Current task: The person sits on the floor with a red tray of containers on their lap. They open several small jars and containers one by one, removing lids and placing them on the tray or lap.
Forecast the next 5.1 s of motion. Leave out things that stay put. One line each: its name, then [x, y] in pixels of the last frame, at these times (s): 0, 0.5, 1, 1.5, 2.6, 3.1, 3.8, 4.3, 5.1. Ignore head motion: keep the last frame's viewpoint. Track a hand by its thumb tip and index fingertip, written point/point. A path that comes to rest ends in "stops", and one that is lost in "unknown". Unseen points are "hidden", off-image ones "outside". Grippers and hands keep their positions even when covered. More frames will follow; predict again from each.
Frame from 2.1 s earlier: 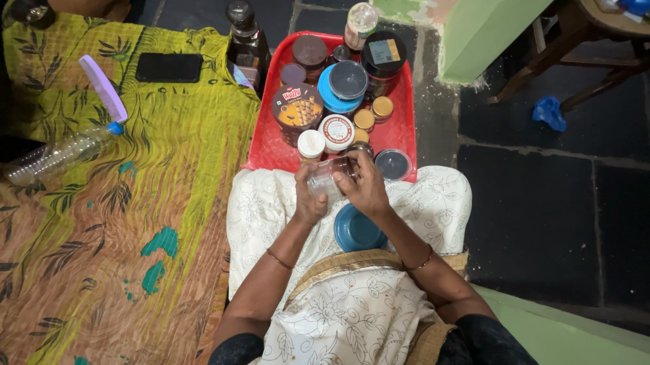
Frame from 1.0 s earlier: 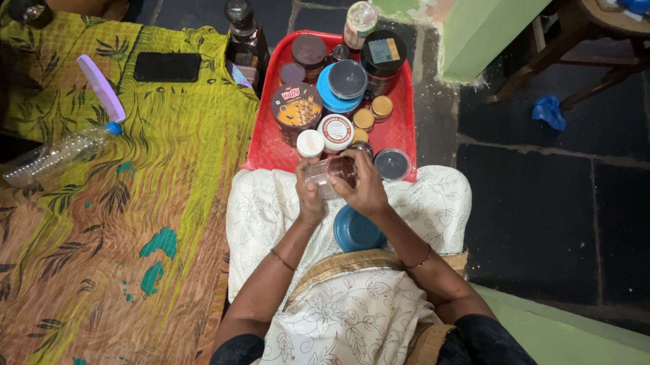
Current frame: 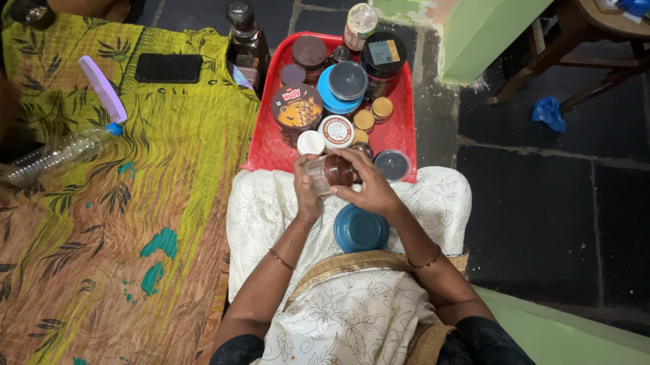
right hand: [333, 192]/[334, 149] [331, 195]/[336, 146] [338, 178]/[346, 143] [336, 184]/[343, 144] [341, 184]/[347, 146] [340, 186]/[344, 147] [342, 185]/[346, 146] [339, 186]/[344, 147] [344, 181]/[350, 144]

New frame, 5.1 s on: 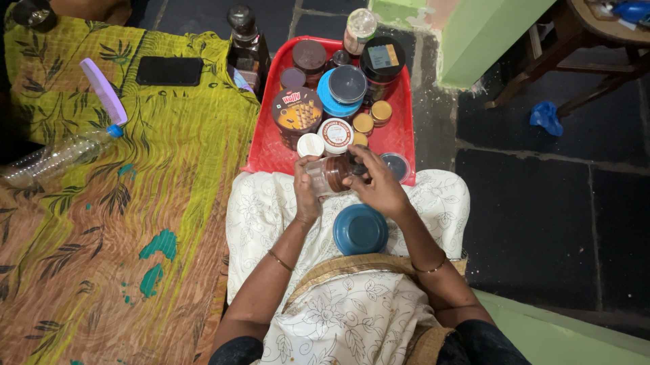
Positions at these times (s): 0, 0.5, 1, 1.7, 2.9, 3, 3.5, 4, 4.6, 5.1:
right hand: [344, 182]/[350, 146] [341, 187]/[345, 148] [345, 197]/[340, 151] [340, 189]/[344, 151] [342, 193]/[345, 152] [342, 195]/[343, 153] [344, 190]/[345, 151] [343, 186]/[348, 153] [349, 198]/[339, 162] [341, 189]/[348, 151]

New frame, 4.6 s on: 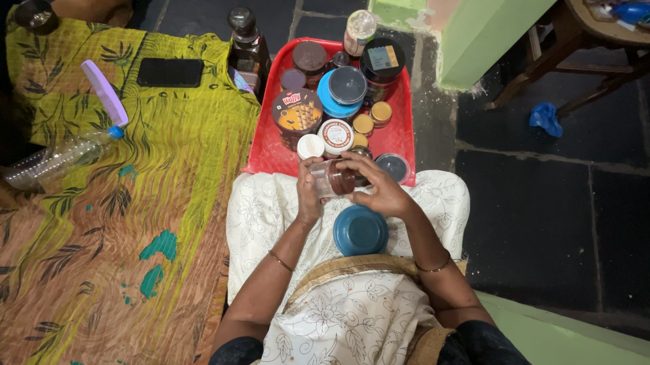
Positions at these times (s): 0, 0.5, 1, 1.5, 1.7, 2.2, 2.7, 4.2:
brown screw lid: [342, 176] [344, 176] [344, 178] [346, 179] [347, 179] [349, 180] [358, 178] [346, 174]
right hand: [349, 199]/[338, 163] [341, 190]/[347, 152] [345, 204]/[333, 163] [347, 180]/[352, 149] [344, 183]/[351, 149] [349, 202]/[343, 157] [357, 201]/[346, 160] [336, 200]/[348, 153]

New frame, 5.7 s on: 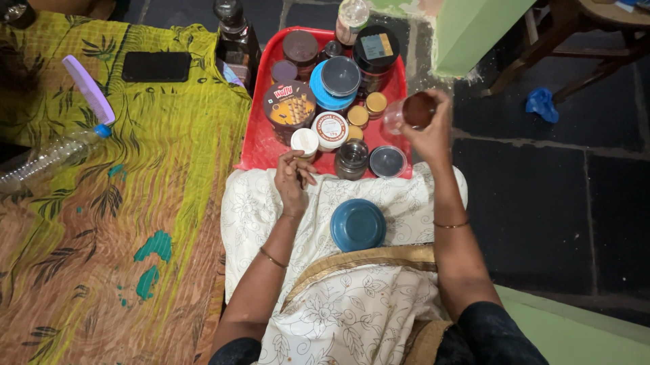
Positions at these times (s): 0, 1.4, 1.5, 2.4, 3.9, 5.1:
small clear plastic jar: [401, 119] [373, 131] stops
brown screw lid: [418, 109] [375, 125] stops
small jar with plain white lid: [305, 145] [305, 145] [305, 145] [305, 145] [304, 146] [323, 157]
left hand: [286, 167]/[301, 153] [289, 159]/[294, 151] [291, 158]/[293, 151] [302, 171]/[286, 146] [318, 155]/[291, 137] [324, 168]/[309, 139]
right hand: [399, 125]/[430, 91] [366, 141]/[385, 93] [366, 140]/[388, 92] [395, 126]/[414, 108] [384, 134]/[388, 124] [328, 166]/[341, 134]

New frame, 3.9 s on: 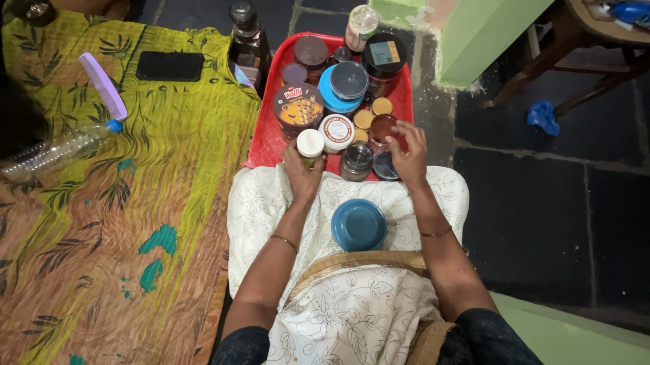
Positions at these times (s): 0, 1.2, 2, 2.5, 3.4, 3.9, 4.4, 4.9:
small jar with plain white lid: [310, 147] [329, 157] [335, 161] [334, 162] [333, 164] [332, 164] [333, 159] [330, 157]
left hand: [323, 157]/[297, 139] [328, 170]/[315, 141] [327, 169]/[323, 144] [328, 170]/[323, 144] [329, 171]/[323, 145] [333, 173]/[324, 145] [333, 170]/[323, 142] [330, 171]/[320, 141]
right hand: [388, 138]/[393, 129] [334, 167]/[347, 136] [327, 172]/[341, 140] [327, 174]/[339, 140] [328, 178]/[334, 143] [338, 177]/[322, 152] [328, 170]/[341, 137] [326, 170]/[329, 136]

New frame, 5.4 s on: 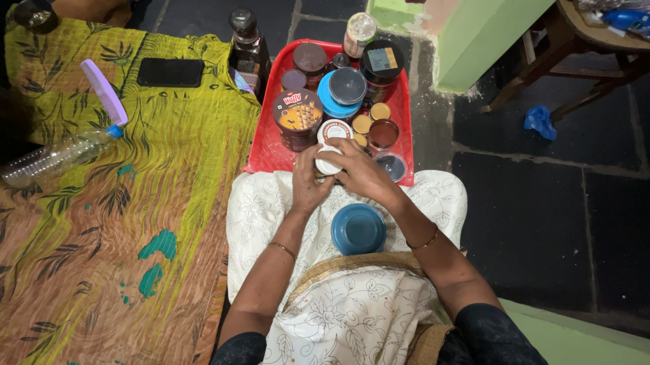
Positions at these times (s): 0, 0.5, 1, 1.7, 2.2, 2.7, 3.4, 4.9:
right hand: [336, 176]/[317, 153] [321, 169]/[331, 140] [330, 176]/[322, 145] [322, 166]/[332, 139] [330, 174]/[321, 144] [320, 166]/[328, 135] [327, 173]/[320, 143] [322, 167]/[326, 135]

